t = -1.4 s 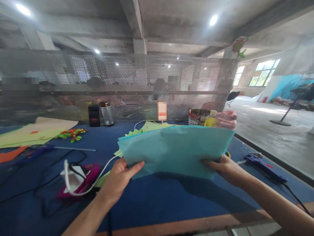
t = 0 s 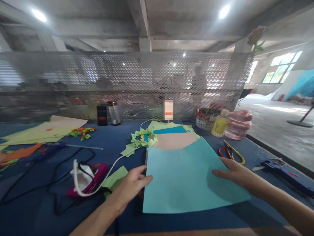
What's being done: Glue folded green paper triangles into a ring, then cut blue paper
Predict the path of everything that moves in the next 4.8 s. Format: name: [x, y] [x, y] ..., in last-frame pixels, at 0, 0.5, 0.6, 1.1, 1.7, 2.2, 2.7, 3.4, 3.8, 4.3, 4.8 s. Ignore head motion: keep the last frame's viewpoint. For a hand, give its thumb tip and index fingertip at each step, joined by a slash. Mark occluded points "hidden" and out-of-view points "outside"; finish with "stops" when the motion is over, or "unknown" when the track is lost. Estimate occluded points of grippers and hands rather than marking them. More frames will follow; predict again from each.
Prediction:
large light blue paper sheet: [186, 178] [184, 177] [184, 177] [184, 177] [184, 177] [184, 177] [184, 177] [184, 177] [184, 177] [184, 174] [198, 170]
small green paper square: [115, 180] [115, 180] [115, 180] [119, 174] [149, 168] [169, 160] [174, 154] [161, 154] [154, 163] [141, 155] [133, 165]
left hand: [158, 176]/[157, 170] [123, 172]/[124, 165] [120, 172]/[121, 165] [125, 180]/[130, 180] [151, 194]/[162, 190] [165, 180]/[170, 184] [162, 149]/[161, 147] [154, 151]/[155, 155] [150, 156]/[151, 163] [134, 149]/[138, 150] [126, 156]/[128, 159]
right hand: [211, 169]/[204, 164] [223, 163]/[222, 149] [223, 161]/[220, 148] [195, 166]/[186, 155] [186, 168]/[173, 157] [175, 159]/[176, 168] [179, 161]/[181, 166] [182, 156]/[179, 156] [183, 156]/[180, 144] [184, 156]/[180, 148] [197, 150]/[196, 151]

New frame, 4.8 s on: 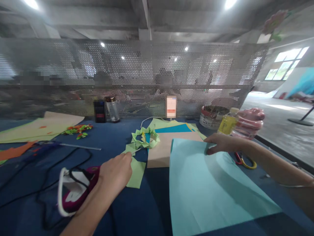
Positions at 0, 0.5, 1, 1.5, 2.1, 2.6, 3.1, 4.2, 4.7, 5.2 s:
large light blue paper sheet: [211, 180] [201, 186] [201, 187] [207, 189] stops
small green paper square: [135, 173] [132, 175] [129, 177] [125, 180] stops
left hand: [126, 160]/[129, 163] [147, 167]/[147, 173] [148, 166]/[150, 168] [157, 161]/[157, 167] [176, 157]/[177, 158] [172, 155]/[173, 160] [172, 155]/[174, 158] [164, 161]/[172, 162] [169, 168]/[177, 166] [166, 163]/[165, 160]
right hand: [206, 154]/[205, 154] [196, 156]/[194, 154] [196, 158]/[189, 150] [207, 154]/[201, 143] [191, 166]/[184, 148] [192, 168]/[183, 150] [193, 167]/[186, 150] [280, 195]/[267, 184] outside/[311, 189] unknown

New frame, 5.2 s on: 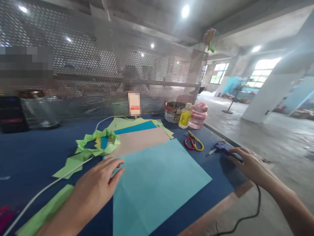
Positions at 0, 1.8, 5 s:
small green paper square: [49, 210] [49, 210] [133, 212]
left hand: [124, 167]/[125, 163] [120, 171]/[122, 157] outside/[148, 215]

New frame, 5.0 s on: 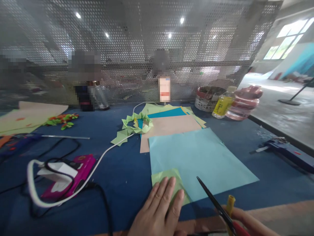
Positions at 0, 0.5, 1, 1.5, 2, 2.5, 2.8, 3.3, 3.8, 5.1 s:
left hand: [180, 225]/[183, 192] [176, 217]/[183, 192] [180, 222]/[185, 191] [175, 216]/[183, 194] [178, 213]/[182, 189] [178, 205]/[185, 190] [177, 205]/[183, 191] [175, 205]/[183, 188] [175, 202]/[183, 187] [167, 198]/[182, 178]

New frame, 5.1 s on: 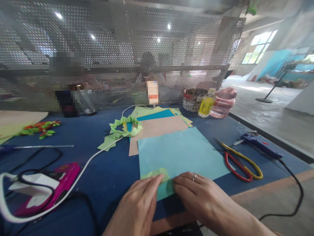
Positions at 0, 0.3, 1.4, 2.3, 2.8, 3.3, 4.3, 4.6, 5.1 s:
left hand: [154, 195]/[167, 174] [155, 193]/[169, 173] [153, 185]/[165, 170] [151, 186]/[160, 165] [141, 199]/[157, 169] [144, 193]/[159, 168] [148, 195]/[160, 167] [145, 195]/[161, 168] [147, 198]/[162, 167]
right hand: [179, 194]/[176, 199] [172, 197]/[177, 203] [171, 196]/[174, 204] [168, 190]/[170, 198] [169, 190]/[168, 196] [169, 190]/[167, 197] [166, 200]/[165, 199] [165, 204]/[167, 201] [164, 197]/[166, 202]

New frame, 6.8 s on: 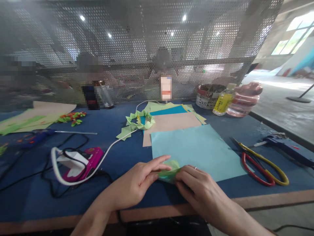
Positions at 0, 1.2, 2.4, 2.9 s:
left hand: [160, 174]/[172, 158] [162, 176]/[172, 157] [159, 184]/[178, 169] [160, 186]/[181, 177]
right hand: [178, 180]/[175, 187] [169, 190]/[174, 192] [175, 186]/[172, 190] [196, 179]/[185, 178]

